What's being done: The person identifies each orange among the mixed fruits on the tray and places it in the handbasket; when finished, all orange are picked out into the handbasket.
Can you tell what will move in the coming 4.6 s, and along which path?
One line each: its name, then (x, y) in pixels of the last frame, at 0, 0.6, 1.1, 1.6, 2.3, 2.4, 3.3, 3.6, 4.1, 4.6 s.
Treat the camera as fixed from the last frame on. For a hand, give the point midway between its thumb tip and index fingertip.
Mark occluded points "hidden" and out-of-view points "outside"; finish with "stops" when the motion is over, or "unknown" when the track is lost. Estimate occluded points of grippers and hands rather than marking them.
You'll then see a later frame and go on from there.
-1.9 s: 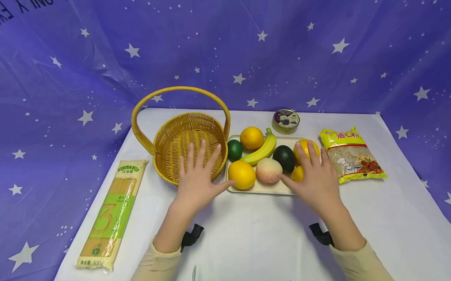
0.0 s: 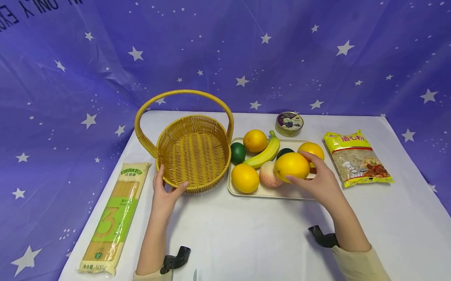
orange: (292, 167) (235, 159) (200, 161) (184, 167) (184, 171) stops
right hand: (293, 164) (234, 155) (197, 158) (180, 163) (181, 168) (181, 169) (235, 140) (286, 124) (324, 137) (313, 148)

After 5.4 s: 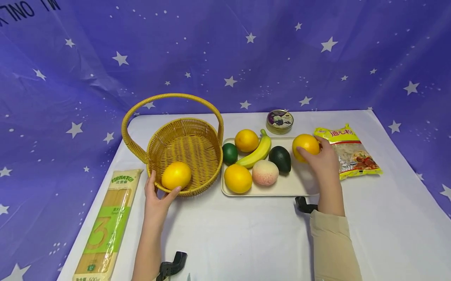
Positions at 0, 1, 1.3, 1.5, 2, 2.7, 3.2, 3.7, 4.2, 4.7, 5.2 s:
orange: (306, 148) (256, 144) (232, 148) (216, 149) (197, 154) (190, 148) (190, 152) (190, 153) (190, 153) (192, 153) (193, 154)
right hand: (308, 140) (256, 139) (232, 142) (215, 144) (195, 150) (186, 144) (186, 146) (186, 147) (186, 147) (188, 148) (223, 153)

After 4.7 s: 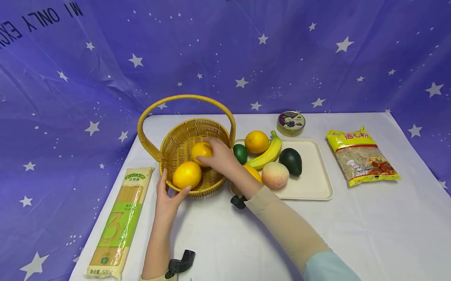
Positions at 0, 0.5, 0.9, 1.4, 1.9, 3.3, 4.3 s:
orange: (250, 177) (250, 177) (250, 177) (250, 177) (244, 182) (239, 171) (208, 166)
right hand: (199, 148) (233, 154) (253, 169) (246, 173) (236, 176) (232, 168) (200, 168)

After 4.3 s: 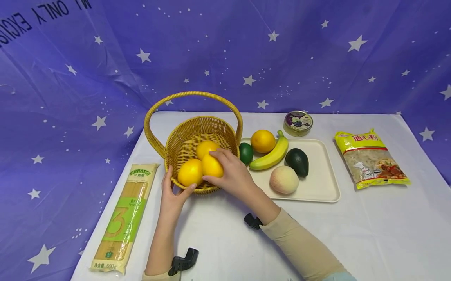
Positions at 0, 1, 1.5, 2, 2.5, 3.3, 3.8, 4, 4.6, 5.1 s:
orange: (263, 141) (263, 141) (263, 141) (263, 141) (262, 142) (263, 141) (263, 136) (262, 135) (257, 134) (222, 140)
right hand: (206, 166) (215, 156) (253, 125) (260, 128) (259, 134) (261, 134) (264, 129) (263, 128) (260, 126) (223, 133)

